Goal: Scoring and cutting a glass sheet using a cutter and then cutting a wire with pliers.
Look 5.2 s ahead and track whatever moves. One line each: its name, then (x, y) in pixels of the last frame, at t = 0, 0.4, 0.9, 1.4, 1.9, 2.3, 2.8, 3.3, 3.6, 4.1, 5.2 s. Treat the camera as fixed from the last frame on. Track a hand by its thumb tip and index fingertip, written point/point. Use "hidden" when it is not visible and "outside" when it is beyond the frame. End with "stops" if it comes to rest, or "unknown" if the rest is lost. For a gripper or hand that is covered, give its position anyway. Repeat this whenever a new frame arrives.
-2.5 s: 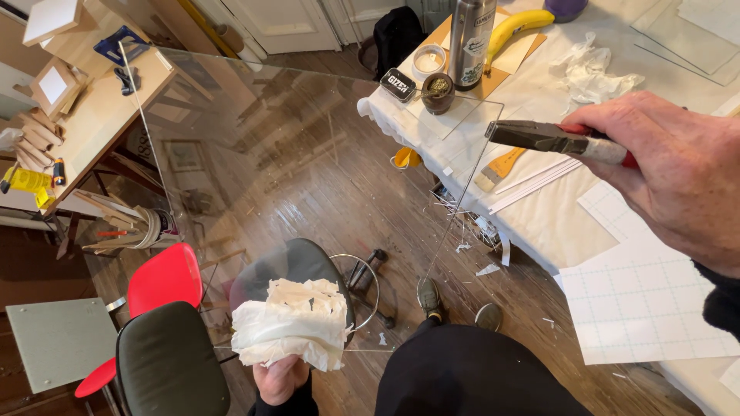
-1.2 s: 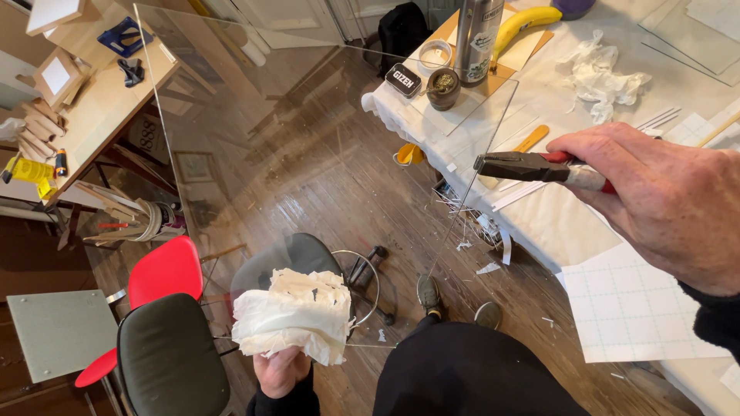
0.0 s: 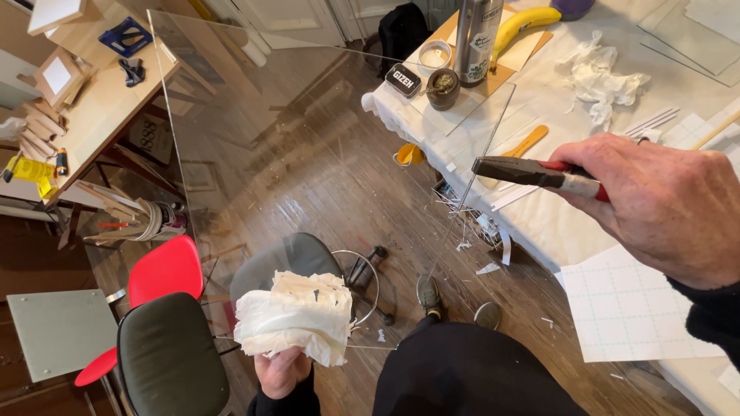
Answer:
large clear glass sheet: (324, 179) (326, 177) (323, 177) (320, 177) (325, 148) (345, 135) (342, 137) (341, 134) (343, 135) stops
folded white paper towel: (294, 319) (294, 317) (292, 315) (290, 315) (291, 297) (304, 265) (304, 264) (305, 258) stops
red and black pliers: (543, 174) (546, 176) (546, 175) (541, 172) (540, 189) (548, 195) (542, 197) (537, 201) (536, 204) stops
left hand: (293, 348)/(278, 311) (294, 346)/(278, 309) (292, 344)/(276, 306) (292, 343)/(274, 306) (292, 325)/(275, 287) (306, 295)/(286, 258) (307, 291)/(290, 254) (309, 284)/(292, 247) (309, 283)/(294, 245) stops
right hand: (555, 194)/(565, 160) (561, 196)/(567, 162) (563, 197)/(571, 163) (558, 195)/(563, 159) (557, 211)/(562, 177) (564, 218)/(567, 181) (561, 224)/(565, 180) (558, 223)/(562, 187) (556, 227)/(557, 189) (562, 230)/(563, 195) (561, 224)/(565, 192)

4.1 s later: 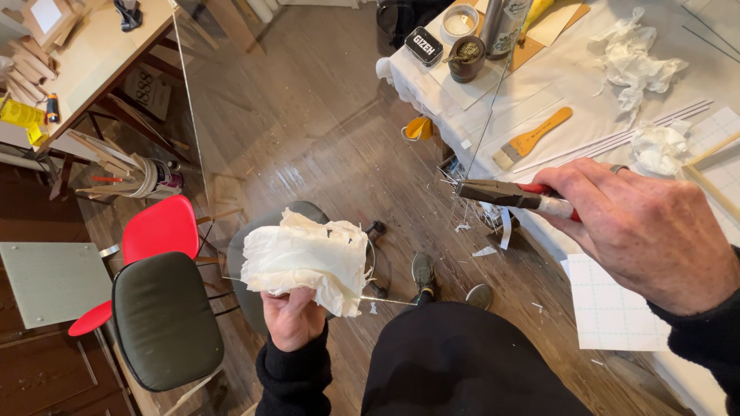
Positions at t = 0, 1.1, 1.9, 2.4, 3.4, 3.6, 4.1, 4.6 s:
large clear glass sheet: (335, 139) (335, 138) (333, 135) (331, 120) stops
folded white paper towel: (305, 260) (304, 260) (303, 256) (305, 235) (308, 215) stops
red and black pliers: (521, 196) (520, 196) (519, 185) (521, 209) (493, 231) stops
left hand: (307, 286)/(293, 252) (307, 285)/(294, 251) (307, 281)/(295, 249) (308, 259)/(298, 225) (310, 236)/(298, 207) stops
right hand: (550, 217)/(549, 182) (548, 212)/(549, 179) (542, 201)/(546, 169) (545, 222)/(543, 190) (524, 244)/(518, 212) (518, 243)/(513, 211) stops

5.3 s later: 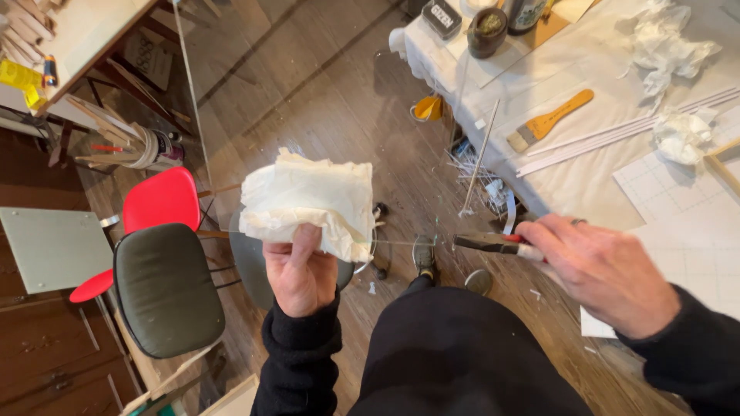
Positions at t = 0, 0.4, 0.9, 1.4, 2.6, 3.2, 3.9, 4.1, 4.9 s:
large clear glass sheet: (330, 106) (296, 140) (257, 175) (315, 157) (352, 155) (349, 156) (346, 155) stops
folded white paper towel: (308, 205) (273, 213) (249, 263) (305, 234) (331, 213) (328, 215) stops
red and black pliers: (503, 245) (466, 270) (482, 224) (496, 264) (499, 249) stops
left hand: (311, 226)/(300, 196) (278, 240)/(266, 215) (255, 283)/(242, 255) (305, 255)/(289, 229) (333, 237)/(331, 213) (330, 238)/(329, 216) (329, 239)/(327, 217) stops
right hand: (537, 258)/(525, 230) (476, 282)/(483, 276) (479, 221)/(480, 230) (497, 275)/(492, 275) (512, 273)/(502, 237) (520, 273)/(507, 235) (523, 272)/(506, 234) (522, 272)/(506, 233) (524, 268)/(511, 231)

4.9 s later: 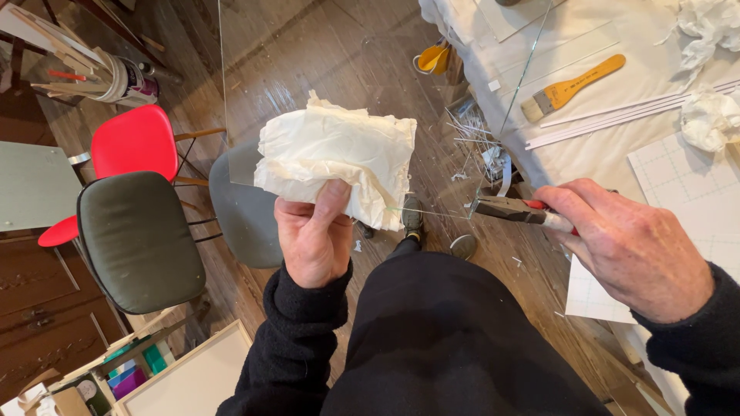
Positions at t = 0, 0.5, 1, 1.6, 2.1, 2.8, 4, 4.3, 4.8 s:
large clear glass sheet: (365, 92) (361, 93) (362, 93) (363, 93) (365, 92) (371, 91) (312, 104) (314, 96) (312, 92)
folded white paper towel: (336, 159) (333, 158) (334, 160) (334, 160) (336, 161) (338, 160) (300, 179) (302, 174) (304, 171)
red and black pliers: (526, 213) (524, 211) (525, 212) (525, 212) (523, 216) (514, 215) (499, 222) (525, 212) (542, 212)
left hand: (335, 187)/(334, 162) (336, 187)/(332, 158) (336, 188)/(333, 161) (336, 189)/(331, 159) (339, 189)/(335, 158) (338, 186)/(342, 166) (302, 202)/(291, 175) (305, 200)/(293, 173) (304, 197)/(295, 169)
right hand: (548, 240)/(543, 200) (554, 238)/(544, 200) (553, 239)/(542, 199) (551, 240)/(542, 201) (537, 242)/(538, 206) (530, 235)/(538, 206) (500, 214)/(490, 227) (527, 196)/(521, 211) (541, 202)/(539, 220)

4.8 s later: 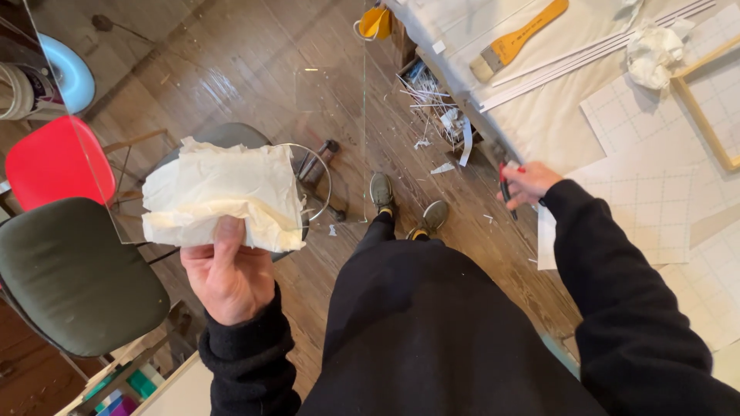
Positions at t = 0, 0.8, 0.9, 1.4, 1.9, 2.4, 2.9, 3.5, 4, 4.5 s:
large clear glass sheet: (214, 110) (272, 116) (276, 117) (274, 121) (271, 120) (273, 116) (262, 115) (292, 90) (285, 63) (307, 74)
folded white paper towel: (224, 196) (262, 191) (264, 192) (261, 192) (259, 191) (261, 191) (249, 205) (274, 225) (282, 220) (296, 210)
red and black pliers: (505, 180) (452, 227) (454, 229) (451, 227) (451, 227) (450, 230) (449, 226) (491, 203) (522, 179) (550, 84)
left hand: (230, 224)/(214, 197) (268, 218)/(259, 188) (270, 218)/(263, 190) (268, 218)/(263, 192) (267, 218)/(264, 194) (266, 219)/(265, 196) (259, 235)/(247, 211) (284, 251)/(261, 218) (291, 242)/(269, 209) (297, 234)/(285, 202)
right hand: (502, 171)/(503, 189) (469, 248)/(455, 211) (471, 250)/(458, 213) (474, 249)/(459, 215) (478, 249)/(463, 217) (477, 249)/(463, 219) (456, 237)/(462, 237) (491, 197)/(482, 206) (513, 172)/(504, 182) (532, 99)/(554, 87)

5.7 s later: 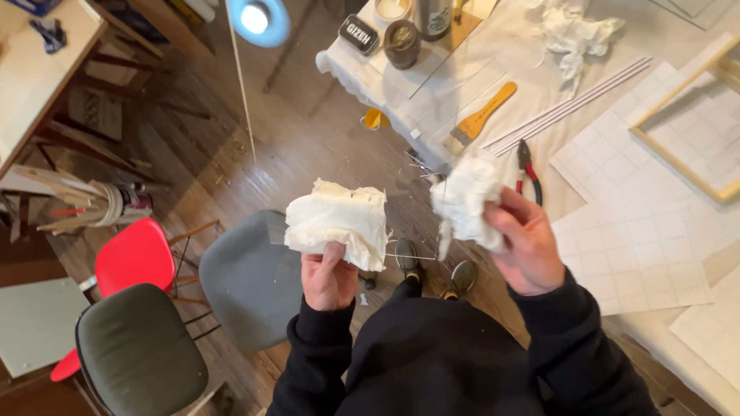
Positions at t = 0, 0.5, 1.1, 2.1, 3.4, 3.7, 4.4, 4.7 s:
large clear glass sheet: (353, 127) (357, 123) (375, 126) (357, 131) (351, 135) (342, 146) (327, 142) (335, 144)
folded white paper towel: (336, 224) (341, 243) (345, 255) (339, 256) (337, 245) (333, 245) (327, 244) (335, 250)
crumpled white paper towel: (468, 202) (452, 221) (540, 79) (505, 138) (447, 195) (432, 189) (425, 316) (487, 221)
left hand: (337, 245)/(330, 215) (344, 264)/(334, 231) (350, 273)/(337, 240) (342, 276)/(329, 245) (341, 265)/(327, 234) (339, 266)/(328, 236) (329, 263)/(318, 237) (337, 269)/(323, 240)
right hand: (491, 213)/(479, 184) (459, 224)/(454, 206) (537, 75)/(525, 67) (510, 131)/(523, 100) (506, 184)/(457, 154) (451, 184)/(438, 164) (436, 306)/(433, 292) (520, 204)/(499, 190)

